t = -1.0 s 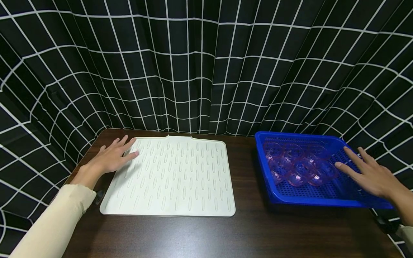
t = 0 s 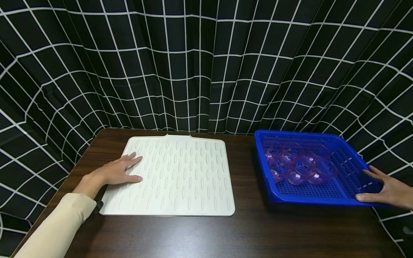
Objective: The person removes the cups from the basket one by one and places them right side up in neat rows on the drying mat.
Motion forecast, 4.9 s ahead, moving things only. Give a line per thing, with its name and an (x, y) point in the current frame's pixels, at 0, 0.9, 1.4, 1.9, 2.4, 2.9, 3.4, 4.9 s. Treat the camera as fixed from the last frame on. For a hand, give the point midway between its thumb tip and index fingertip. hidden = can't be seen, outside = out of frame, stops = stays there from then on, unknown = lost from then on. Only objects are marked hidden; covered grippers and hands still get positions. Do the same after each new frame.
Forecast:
blue plastic basket: (315, 169) (311, 168) (305, 167) (296, 165) (287, 163) stops
clear pink cup: (321, 172) (318, 171) (312, 169) (304, 167) (296, 165) stops
clear pink cup: (314, 155) (311, 155) (305, 153) (298, 152) (289, 149) stops
clear pink cup: (299, 171) (297, 170) (292, 169) (284, 167) (275, 165) (272, 165) stops
clear pink cup: (291, 153) (289, 153) (283, 152) (276, 150) (267, 148) stops
right hand: (366, 180) (363, 178) (354, 178) (344, 175) (332, 172) (329, 171) (320, 148) (305, 152)

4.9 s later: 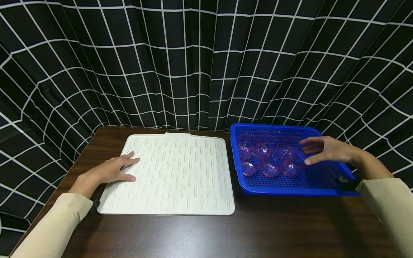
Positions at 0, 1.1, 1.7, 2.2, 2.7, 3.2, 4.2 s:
clear pink cup: (294, 163) (294, 163) (294, 163) (294, 163) (299, 157) (294, 138) (249, 136)
right hand: (307, 151) (303, 156) (300, 158) (299, 158) (305, 150) (304, 131) (258, 130)

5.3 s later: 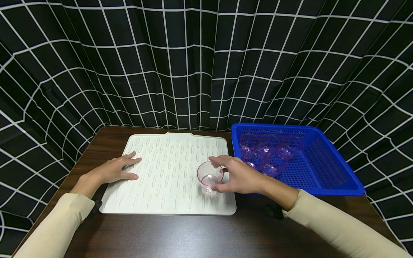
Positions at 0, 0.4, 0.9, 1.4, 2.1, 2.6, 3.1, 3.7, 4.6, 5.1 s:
clear pink cup: (210, 176) (209, 185) stops
clear pink cup: (288, 148) (288, 148) (288, 148) (288, 148) (288, 148) (288, 148) (288, 147) (288, 144) (290, 128) (274, 126)
right hand: (214, 173) (212, 181) (214, 179) (238, 145) (281, 127) (295, 135) (297, 141) (297, 136) (298, 119) (282, 117)

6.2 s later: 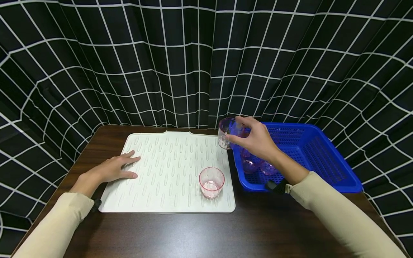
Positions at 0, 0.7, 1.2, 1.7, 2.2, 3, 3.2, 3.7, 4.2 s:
clear pink cup: (229, 133) (212, 141) (207, 148) (207, 150) stops
right hand: (236, 127) (217, 135) (211, 140) (212, 145) (212, 145) (236, 125) (249, 128) (270, 140) (281, 147)

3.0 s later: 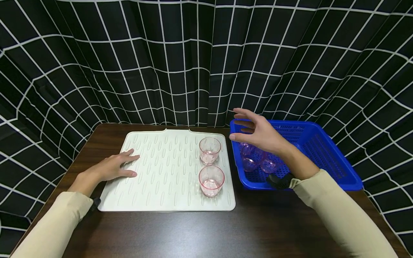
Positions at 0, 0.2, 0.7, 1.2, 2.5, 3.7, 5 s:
clear pink cup: (272, 163) (272, 163) (272, 163) (272, 163) (272, 163) (274, 157) (259, 131)
right hand: (236, 123) (249, 126) (271, 138) (281, 145) (279, 154) (279, 152) (265, 123)

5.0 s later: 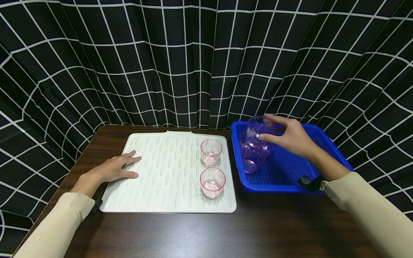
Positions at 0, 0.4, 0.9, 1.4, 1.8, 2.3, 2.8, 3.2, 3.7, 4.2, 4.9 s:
clear pink cup: (260, 133) (239, 132) (212, 140) (190, 155) (179, 172) (178, 178) stops
right hand: (266, 125) (247, 127) (219, 135) (195, 152) (184, 168) (183, 175) (183, 172) (201, 149) (246, 126) (266, 132) (271, 138)

